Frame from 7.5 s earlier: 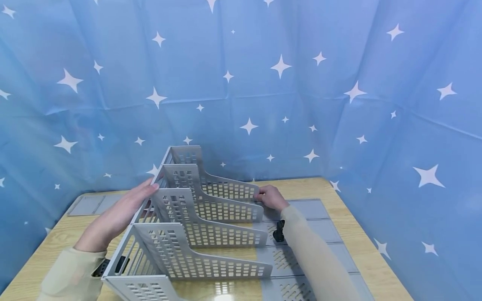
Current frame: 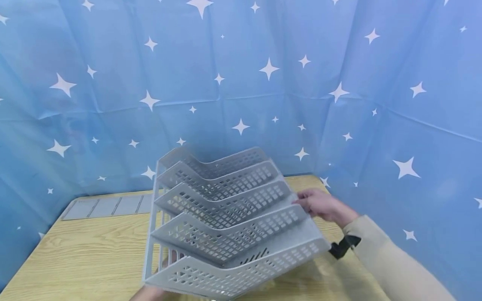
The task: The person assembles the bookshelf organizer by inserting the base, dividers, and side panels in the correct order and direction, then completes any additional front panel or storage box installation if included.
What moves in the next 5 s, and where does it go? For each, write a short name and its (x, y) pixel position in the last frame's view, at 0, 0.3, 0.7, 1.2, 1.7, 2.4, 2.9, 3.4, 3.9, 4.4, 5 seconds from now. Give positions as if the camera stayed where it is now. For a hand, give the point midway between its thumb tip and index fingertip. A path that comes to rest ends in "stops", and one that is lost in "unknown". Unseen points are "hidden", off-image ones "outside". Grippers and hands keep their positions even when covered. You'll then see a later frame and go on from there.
gray slotted file organizer with dividers: (222, 222) (225, 223) (232, 217) (234, 216) (237, 215) (238, 223) (237, 224) (233, 224) (236, 225) stops
large gray back panel: (256, 227) (270, 208) (263, 186) (254, 181) (258, 181) (237, 180) (235, 180) (230, 180) (236, 182) stops
right hand: (296, 206) (291, 178) (279, 158) (280, 157) (305, 163) (281, 158) (281, 158) (278, 155) (282, 160) stops

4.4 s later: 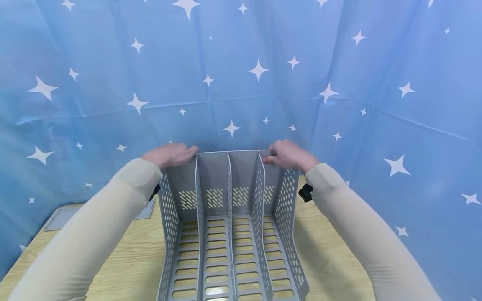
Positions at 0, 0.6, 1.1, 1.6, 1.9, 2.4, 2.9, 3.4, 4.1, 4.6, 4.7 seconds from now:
gray slotted file organizer with dividers: (230, 227) (231, 226) (229, 230) (230, 231) (229, 232) (229, 231) (229, 230) (233, 221) (237, 220) (243, 219) (245, 219)
large gray back panel: (230, 184) (230, 184) (228, 185) (228, 186) (228, 186) (228, 185) (228, 185) (234, 178) (240, 178) (254, 182) (257, 182)
narrow gray front panel: (65, 217) (65, 217) (65, 217) (65, 217) (65, 217) (65, 217) (65, 217) (65, 217) (65, 217) (81, 219) (82, 219)
left hand: (199, 148) (201, 149) (219, 156) (224, 165) (223, 165) (223, 165) (223, 164) (201, 140) (156, 197) (156, 219) (156, 220)
right hand: (275, 161) (275, 163) (258, 153) (249, 161) (250, 163) (247, 167) (247, 165) (258, 157) (296, 151) (315, 160) (318, 162)

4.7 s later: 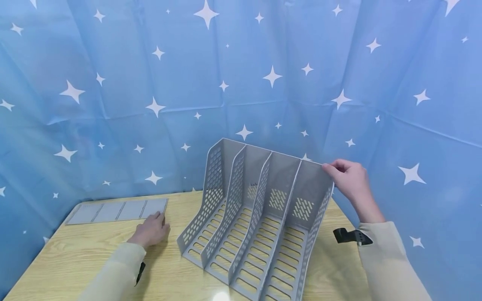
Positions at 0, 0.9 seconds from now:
gray slotted file organizer with dividers: (257, 221) (274, 216)
large gray back panel: (269, 185) (299, 189)
narrow gray front panel: (118, 212) (182, 234)
left hand: (170, 219) (191, 282)
right hand: (331, 167) (344, 184)

